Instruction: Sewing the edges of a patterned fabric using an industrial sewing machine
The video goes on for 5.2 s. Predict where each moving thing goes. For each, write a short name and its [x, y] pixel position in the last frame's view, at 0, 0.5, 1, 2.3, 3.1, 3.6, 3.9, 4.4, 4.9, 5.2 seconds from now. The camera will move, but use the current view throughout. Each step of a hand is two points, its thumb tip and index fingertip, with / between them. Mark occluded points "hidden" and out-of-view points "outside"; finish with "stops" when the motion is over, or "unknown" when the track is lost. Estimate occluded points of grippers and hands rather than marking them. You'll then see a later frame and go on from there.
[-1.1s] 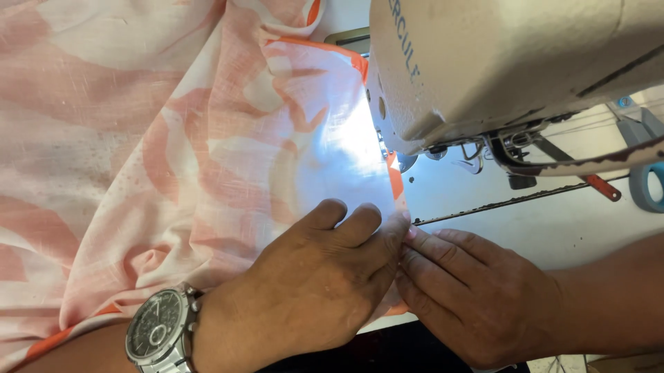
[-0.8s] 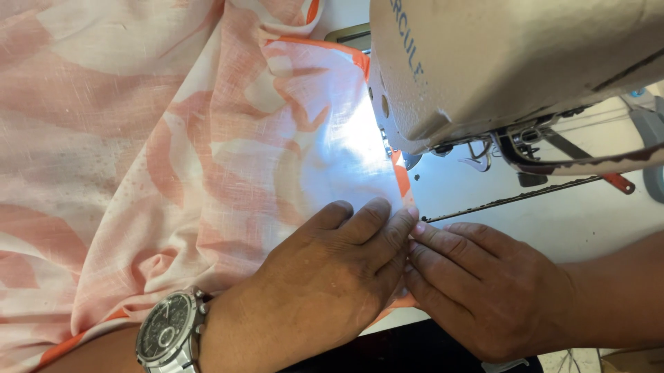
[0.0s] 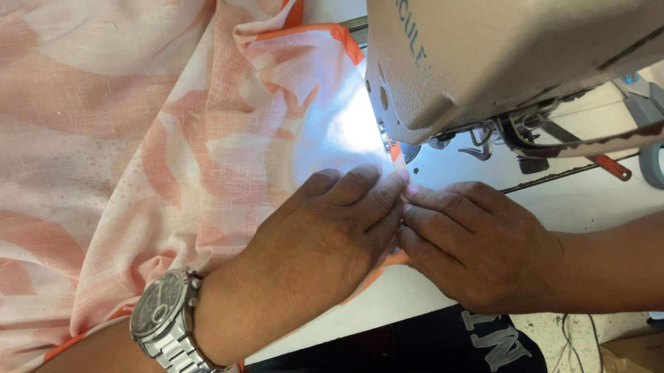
orange and white patterned fabric: [189, 153] [184, 154] [184, 155] [124, 282] [125, 334] [138, 334] [147, 327] [139, 307] [172, 232] [189, 190]
left hand: [400, 244]/[403, 199] [407, 274]/[387, 200] [399, 263]/[387, 172] [331, 281]/[334, 276] [389, 303]/[377, 305] [369, 303]/[369, 304] [356, 289]/[363, 293] [370, 328]/[371, 321] [407, 325]/[405, 316] [407, 258]/[393, 252]
right hand: [400, 250]/[401, 227] [407, 225]/[397, 210] [399, 197]/[389, 194] [397, 215]/[399, 216] [390, 199]/[377, 196] [387, 193]/[381, 200] [379, 194]/[372, 190] [381, 233]/[380, 231] [431, 304]/[414, 277] [433, 299]/[424, 270]

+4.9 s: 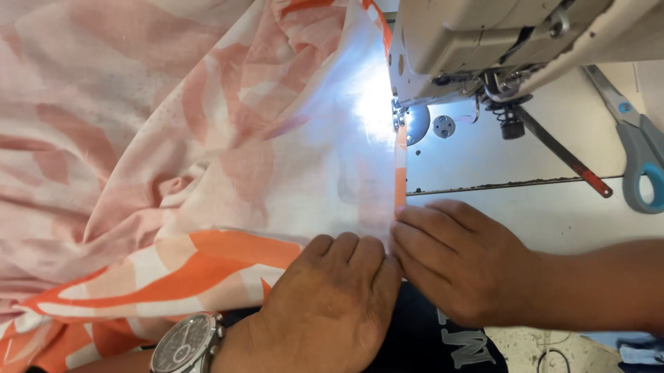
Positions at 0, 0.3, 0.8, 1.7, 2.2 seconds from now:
orange and white patterned fabric: [197, 155] [219, 125] [237, 107] [243, 88] [237, 91]
left hand: [381, 282]/[381, 276] [392, 220]/[381, 215] [397, 212]/[391, 157] [407, 205]/[396, 162] [398, 250]/[397, 183]
right hand: [405, 262]/[396, 243] [408, 262]/[405, 241] [422, 259]/[407, 247] [410, 215]/[415, 220] [414, 184]/[409, 187]

